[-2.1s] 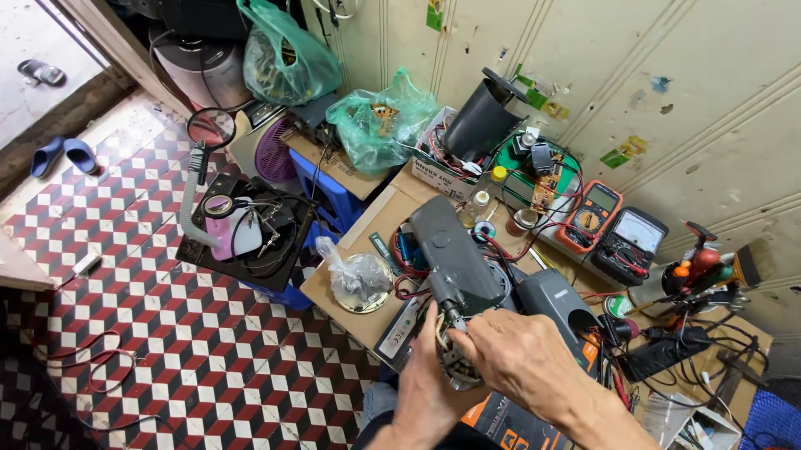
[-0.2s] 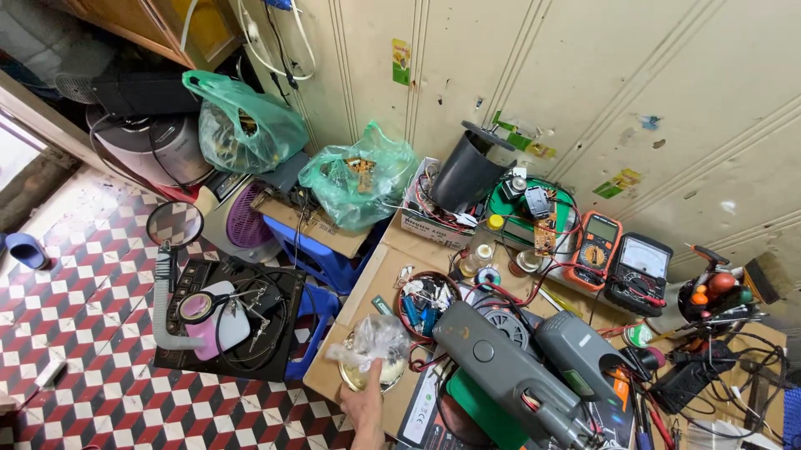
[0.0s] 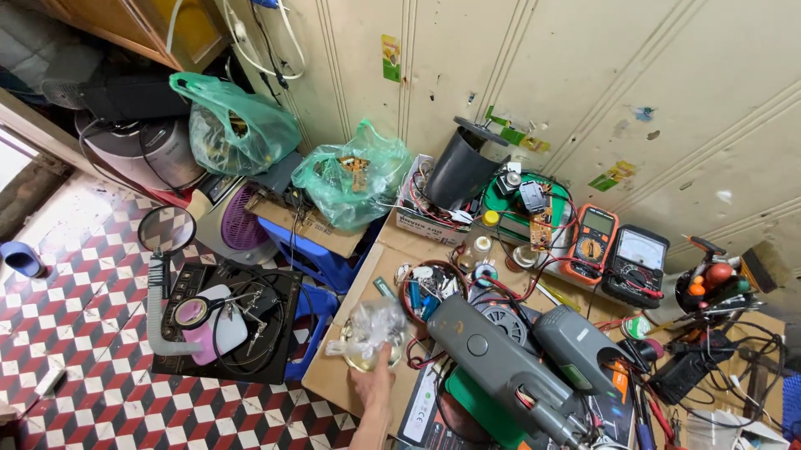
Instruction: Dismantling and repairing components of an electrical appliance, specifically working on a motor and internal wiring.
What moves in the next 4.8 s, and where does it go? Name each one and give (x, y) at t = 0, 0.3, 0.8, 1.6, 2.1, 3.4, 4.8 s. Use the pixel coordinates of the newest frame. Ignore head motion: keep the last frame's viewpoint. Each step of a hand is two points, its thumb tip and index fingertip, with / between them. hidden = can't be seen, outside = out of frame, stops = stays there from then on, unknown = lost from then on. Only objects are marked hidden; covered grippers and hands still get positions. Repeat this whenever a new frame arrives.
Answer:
gray fan stand with exposed motor: (517, 390) (509, 392) (494, 397) (508, 391) (522, 394) stops
round metal lid with clear plastic bag: (373, 336) (372, 292) stops
small dark-handled pliers: hidden hidden hidden outside (617, 415) stops
left hand: (388, 347)/(358, 361) (389, 326)/(374, 333) (417, 329)/(412, 327) (433, 350)/(398, 319) (498, 429)/(510, 349) stops

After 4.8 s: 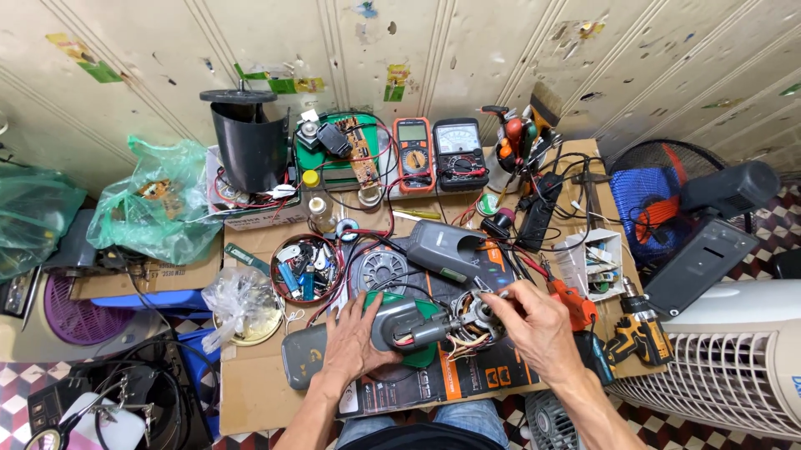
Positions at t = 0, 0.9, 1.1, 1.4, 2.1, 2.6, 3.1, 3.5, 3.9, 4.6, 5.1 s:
gray fan stand with exposed motor: (393, 329) (387, 337) (383, 335) (382, 332) (379, 329) (426, 327) (379, 339) (387, 357) (393, 350) (408, 324) (420, 325)
small dark-handled pliers: (484, 289) (455, 275) (466, 271) (464, 274) (459, 273) (497, 307) stops
left hand: (398, 364)/(379, 293) (488, 318)/(465, 261) (479, 304)/(453, 252) (474, 298)/(454, 261) (470, 301)/(452, 260) (444, 323)/(405, 265) (318, 330)/(283, 310) (316, 359)/(311, 342) (298, 359)/(312, 343) (329, 315)/(347, 307) (336, 310)/(350, 306)
right hand: (489, 302)/(496, 299) (472, 280)/(476, 272) (467, 276)/(474, 269) (461, 272)/(472, 272) (453, 269)/(468, 274) (539, 266)/(531, 266) (500, 330)/(502, 300) (497, 332)/(509, 309) (508, 338)/(522, 312) (512, 343)/(523, 316) (464, 348)/(477, 305)

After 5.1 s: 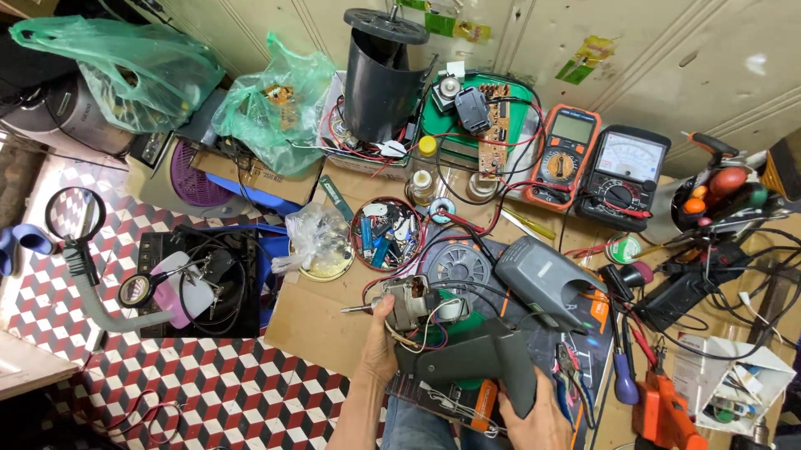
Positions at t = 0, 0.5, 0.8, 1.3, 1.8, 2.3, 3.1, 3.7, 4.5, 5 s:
gray fan stand with exposed motor: (466, 356) (484, 353) (483, 352) (487, 352) (487, 361) (500, 351) stops
left hand: (387, 299)/(404, 295) (395, 325)/(412, 314) (367, 334)/(353, 320) (377, 360)/(373, 347) (375, 357)/(374, 348) (383, 354)/(384, 355) (383, 359)/(373, 352) (387, 357)/(381, 346) (390, 358)/(388, 347) (391, 359)/(386, 352)
right hand: (501, 398)/(540, 360) (534, 383)/(560, 347) (534, 376)/(558, 337) (534, 378)/(565, 341) (445, 400)/(466, 375) (440, 403)/(461, 371) stops

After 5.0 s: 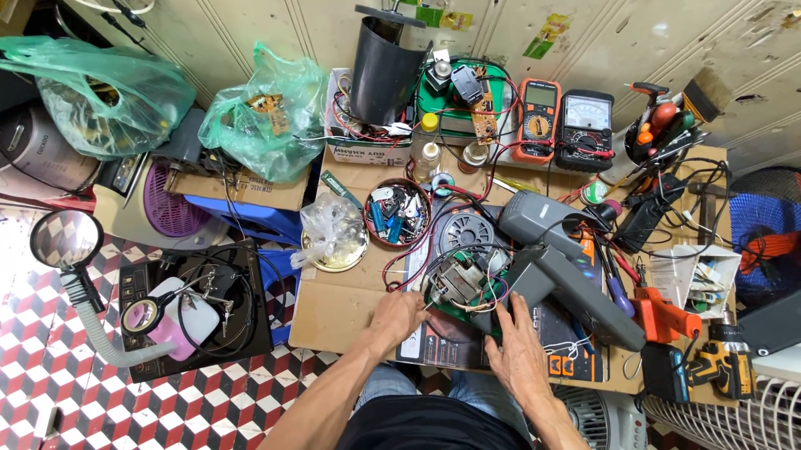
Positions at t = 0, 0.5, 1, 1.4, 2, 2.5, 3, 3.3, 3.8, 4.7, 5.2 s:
left hand: (430, 317)/(422, 313) (423, 311)/(422, 308) (418, 325)/(409, 311) (415, 319)/(415, 319) (420, 322)/(409, 317) (424, 315)/(420, 309) (426, 317)/(416, 312) (426, 317)/(414, 312) (418, 312)/(409, 309) (434, 317)/(424, 307) (592, 343)/(575, 318)
right hand: (489, 341)/(501, 299) (489, 341)/(497, 298) (489, 341)/(499, 300) (491, 342)/(498, 297) (490, 340)/(498, 298) (489, 340)/(499, 299) (490, 340)/(499, 298) (490, 340)/(499, 295) (495, 343)/(504, 300) (661, 281)/(650, 269) (667, 301)/(656, 284)

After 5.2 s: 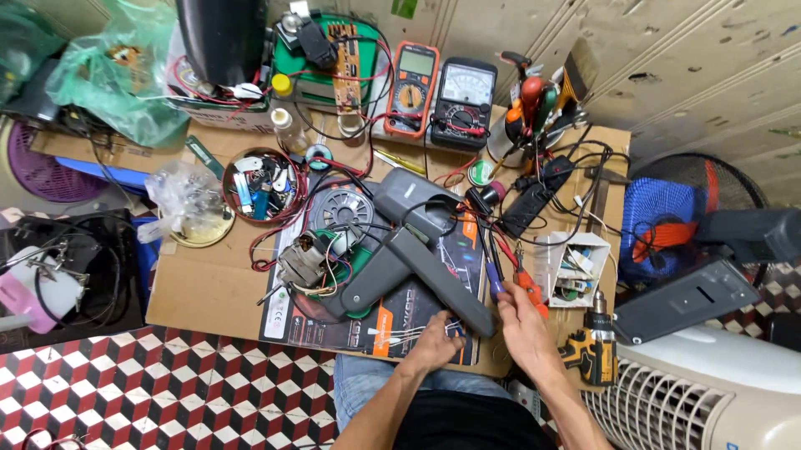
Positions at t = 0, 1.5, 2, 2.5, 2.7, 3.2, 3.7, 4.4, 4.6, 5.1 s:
left hand: (461, 338)/(452, 312) (451, 339)/(426, 308) (471, 357)/(472, 339) (445, 319)/(434, 299) (470, 318)/(427, 297) (478, 319)/(439, 298) (467, 321)/(422, 293) (387, 312)/(375, 305) (387, 310)/(381, 305) (392, 297)/(389, 293)
right hand: (506, 302)/(506, 284) (469, 336)/(490, 304) (470, 337)/(488, 307) (468, 340)/(487, 312) (473, 339)/(490, 313) (494, 350)/(491, 328) (559, 270)/(557, 268) (512, 245)/(512, 231) (560, 235)/(579, 214) (590, 201)/(618, 195)

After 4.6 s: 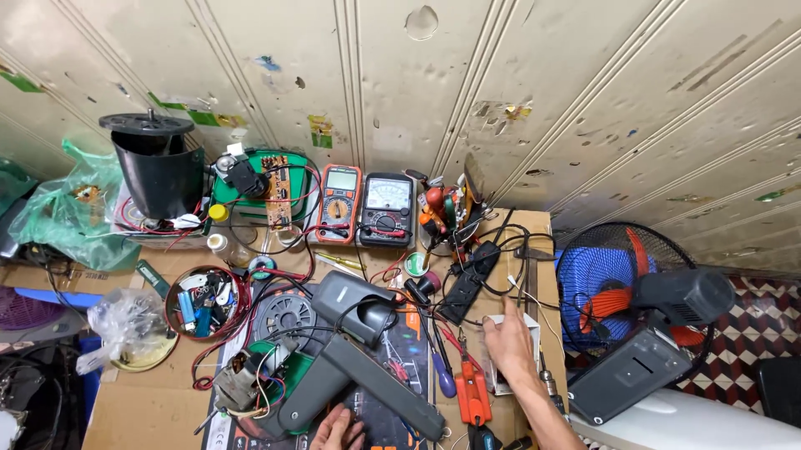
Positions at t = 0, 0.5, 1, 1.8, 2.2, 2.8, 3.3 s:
gray plastic motor cover: (354, 307) (354, 307) (354, 307) (350, 290) (354, 300) stops
black power cord: hidden hidden hidden (354, 339) (353, 333) (325, 323) (325, 323)
left hand: (343, 412)/(341, 406) (344, 398)/(344, 392) (357, 386)/(360, 382) (354, 349)/(347, 339) (349, 350)/(343, 341) outside/(333, 447) (369, 430)/(370, 402)
right hand: (489, 318)/(507, 295) (512, 282)/(537, 273) (536, 276)/(531, 264) (380, 348)/(378, 332) (395, 305)/(400, 298) (391, 427)/(407, 371) (403, 403)/(400, 356)

